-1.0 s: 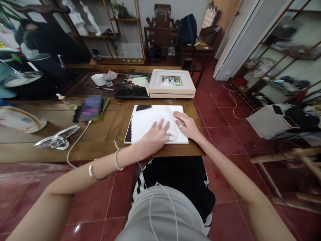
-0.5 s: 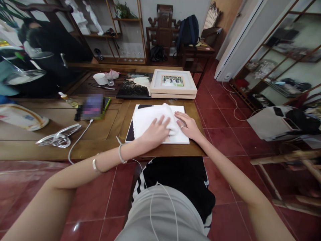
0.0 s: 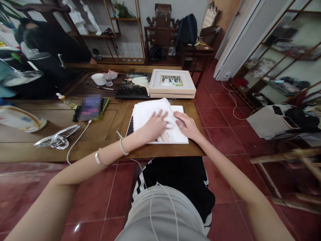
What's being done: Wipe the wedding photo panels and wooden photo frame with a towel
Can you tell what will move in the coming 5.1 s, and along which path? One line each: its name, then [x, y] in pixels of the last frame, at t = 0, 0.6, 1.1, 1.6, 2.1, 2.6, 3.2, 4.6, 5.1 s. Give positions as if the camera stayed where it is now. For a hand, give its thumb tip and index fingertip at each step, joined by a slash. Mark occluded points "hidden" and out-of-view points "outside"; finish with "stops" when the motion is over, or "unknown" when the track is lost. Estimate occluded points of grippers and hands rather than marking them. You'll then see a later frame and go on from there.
white towel: [152, 116] [154, 141] [147, 107] [148, 141] [147, 108] [146, 132] [142, 109] [135, 108] [131, 137]
left hand: [165, 127]/[166, 126] [163, 157]/[164, 157] [161, 115]/[161, 113] [154, 157]/[158, 158] [157, 117]/[160, 115] [152, 145]/[155, 145] [152, 119]/[153, 118] [144, 118]/[144, 120] [137, 153]/[141, 156]

